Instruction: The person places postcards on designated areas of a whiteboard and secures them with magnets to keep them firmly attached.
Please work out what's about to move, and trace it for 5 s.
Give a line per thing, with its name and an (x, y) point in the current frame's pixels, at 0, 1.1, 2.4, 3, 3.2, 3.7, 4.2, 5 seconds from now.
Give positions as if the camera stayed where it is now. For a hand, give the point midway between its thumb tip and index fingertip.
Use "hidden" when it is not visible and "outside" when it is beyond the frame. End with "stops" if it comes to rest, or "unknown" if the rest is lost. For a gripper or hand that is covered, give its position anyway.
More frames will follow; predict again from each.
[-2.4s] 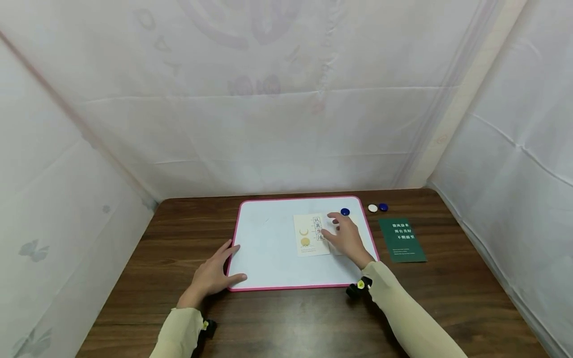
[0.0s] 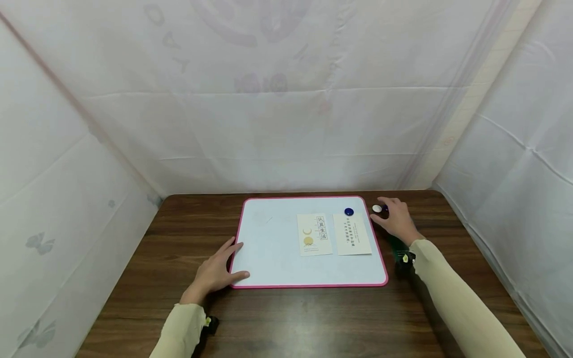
right hand: (370, 208) (381, 209) (382, 211) (382, 210) (382, 210) (380, 210) (379, 209) (374, 208)

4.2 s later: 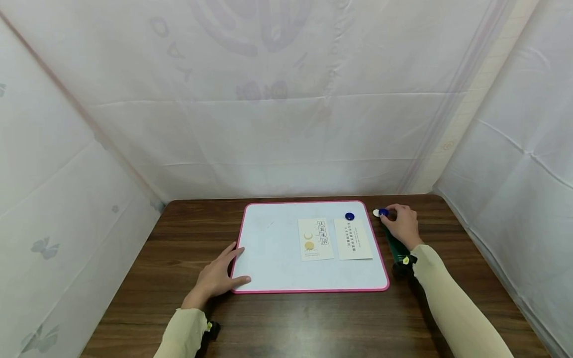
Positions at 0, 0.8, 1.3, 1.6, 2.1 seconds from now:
round blue magnet: (383, 212) (379, 212) (372, 210) (367, 209) (355, 207)
right hand: (379, 213) (374, 212) (366, 211) (361, 210) (349, 207)

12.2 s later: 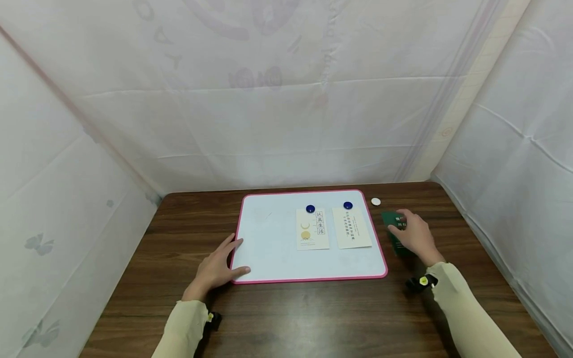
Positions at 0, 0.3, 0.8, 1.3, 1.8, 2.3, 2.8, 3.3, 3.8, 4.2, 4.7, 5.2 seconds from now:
dark green postcard: (398, 230) (398, 230) (404, 232) (403, 232) (403, 233) (402, 232) (400, 231) (399, 231) (398, 229) (398, 229) (394, 226) (386, 224)
right hand: (387, 219) (393, 221) (397, 224) (394, 228) (394, 229) (393, 229) (392, 227) (391, 225) (393, 223) (392, 223) (389, 219) (381, 217)

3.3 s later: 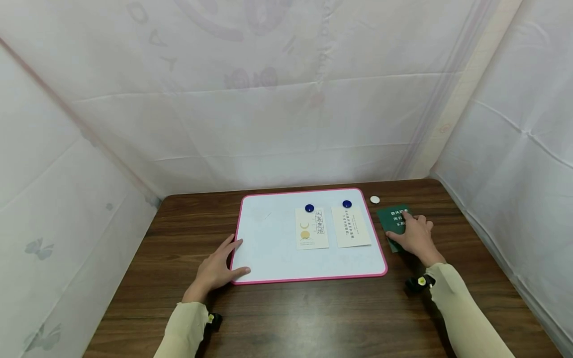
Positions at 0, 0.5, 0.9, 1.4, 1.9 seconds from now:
dark green postcard: (398, 229) (398, 227) (397, 227) (393, 224) (385, 222)
right hand: (391, 223) (393, 221) (392, 221) (388, 217) (380, 215)

